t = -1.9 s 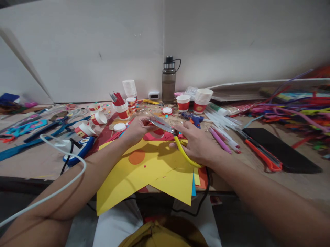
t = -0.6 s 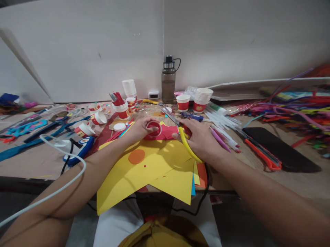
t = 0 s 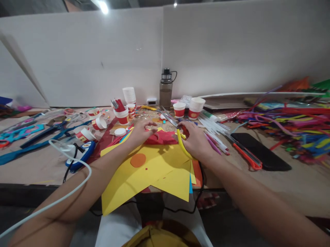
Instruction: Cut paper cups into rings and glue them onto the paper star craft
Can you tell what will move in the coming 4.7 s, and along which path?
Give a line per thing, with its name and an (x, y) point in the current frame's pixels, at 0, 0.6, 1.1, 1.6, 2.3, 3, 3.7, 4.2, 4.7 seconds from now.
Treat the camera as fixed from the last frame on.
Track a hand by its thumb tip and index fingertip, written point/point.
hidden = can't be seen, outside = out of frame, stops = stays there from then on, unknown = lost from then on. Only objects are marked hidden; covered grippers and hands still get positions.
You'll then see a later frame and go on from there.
scissors with yellow and red handles: (178, 128) (173, 130) (189, 124) (179, 110) (180, 113) (178, 116) (178, 117) (172, 122) (172, 123)
red cut-down paper cup: (151, 128) (149, 129) hidden hidden hidden hidden (152, 138) (151, 136) (158, 132)
left hand: (158, 131)/(158, 127) (158, 124)/(158, 125) (158, 135)/(159, 132) (165, 144)/(166, 138) (167, 140)/(168, 138) (169, 143)/(168, 143) (159, 139)/(160, 136) (153, 143)/(152, 132) (162, 140)/(161, 125)
right hand: (176, 134)/(176, 125) (175, 136)/(174, 123) (189, 131)/(190, 119) (172, 116)/(176, 107) (175, 121)/(178, 112) (174, 122)/(176, 115) (173, 123)/(175, 116) (168, 129)/(171, 121) (166, 130)/(168, 125)

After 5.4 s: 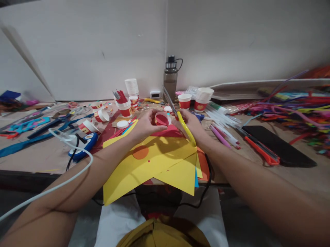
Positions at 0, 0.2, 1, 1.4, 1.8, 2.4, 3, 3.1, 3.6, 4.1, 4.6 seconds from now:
scissors with yellow and red handles: (178, 115) (178, 115) (174, 121) (173, 121) (173, 121) (174, 120) stops
red cut-down paper cup: (161, 120) (159, 117) (151, 109) (151, 110) (150, 108) (150, 107) stops
left hand: (168, 128)/(163, 113) (165, 122)/(158, 110) (161, 116)/(147, 101) (162, 116)/(148, 102) (162, 116)/(147, 101) (159, 115)/(147, 99) (155, 111)/(149, 97) (155, 112)/(149, 97) (155, 112)/(149, 97) (153, 111)/(149, 97) (153, 112)/(151, 98)

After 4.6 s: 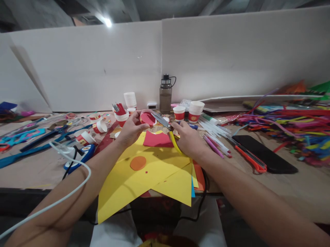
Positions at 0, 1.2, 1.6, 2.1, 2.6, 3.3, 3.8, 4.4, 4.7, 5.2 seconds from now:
left hand: (151, 125)/(149, 112) (146, 122)/(151, 114) (143, 119)/(150, 113) (142, 116)/(151, 113) (141, 116)/(151, 113) (139, 112)/(152, 114) (137, 110)/(152, 115) (139, 111)/(151, 116) (138, 112)/(153, 118) (134, 109)/(153, 116)

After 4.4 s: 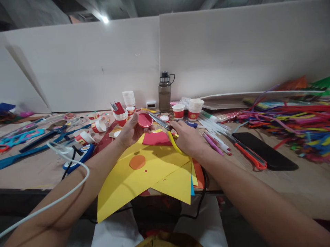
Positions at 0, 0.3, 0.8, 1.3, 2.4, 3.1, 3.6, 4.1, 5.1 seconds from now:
left hand: (137, 110)/(150, 114) (136, 110)/(152, 117) (132, 107)/(151, 114) (137, 108)/(152, 115) (136, 108)/(150, 120) (131, 106)/(150, 117) (136, 109)/(151, 117) (132, 106)/(148, 119) (132, 106)/(150, 118)

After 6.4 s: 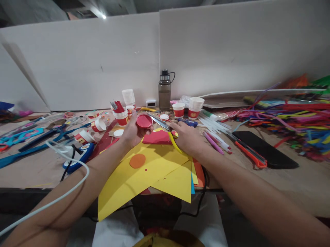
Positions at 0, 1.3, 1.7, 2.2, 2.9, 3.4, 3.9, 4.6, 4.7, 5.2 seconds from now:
scissors with yellow and red handles: (170, 129) (168, 130) (168, 131) (168, 132) (174, 125) (175, 126) (175, 130) (174, 131) (175, 131) (177, 133)
red cut-down paper cup: (144, 121) (143, 126) (143, 126) (141, 126) (150, 120) (147, 119) (143, 118) (142, 114) (141, 114) (144, 118)
left hand: (133, 107)/(149, 114) (136, 109)/(151, 123) (135, 108)/(150, 125) (137, 107)/(151, 125) (154, 128)/(155, 113) (141, 112)/(149, 113) (136, 114)/(143, 116) (140, 115)/(141, 111) (137, 113)/(142, 113) (142, 117)/(143, 116)
right hand: (171, 134)/(169, 126) (173, 135)/(167, 127) (172, 135)/(167, 128) (170, 136)/(165, 128) (170, 129)/(170, 123) (169, 128)/(170, 127) (173, 132)/(174, 130) (175, 138)/(174, 131) (177, 136)/(175, 130) (178, 137)/(179, 132)

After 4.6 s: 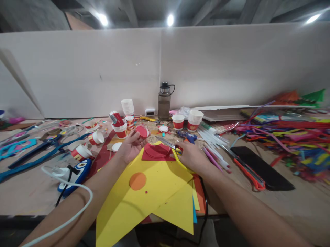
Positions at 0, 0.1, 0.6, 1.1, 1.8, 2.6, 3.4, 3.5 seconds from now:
red cut-down paper cup: (142, 131) (141, 131) (144, 135) (142, 134) (144, 133) (157, 145) (163, 149) (163, 150)
left hand: (140, 132)/(141, 127) (137, 130)/(142, 129) (143, 135)/(143, 132) (140, 132)/(141, 131) (149, 140)/(144, 126) (162, 155)/(160, 137) (164, 158)/(164, 141) (163, 159)/(163, 140)
right hand: (175, 155)/(173, 147) (176, 153)/(175, 146) (178, 154)/(179, 148) (168, 155)/(169, 148) (151, 171)/(152, 174) (161, 146)/(159, 143) (169, 144)/(163, 142) (168, 145)/(163, 142)

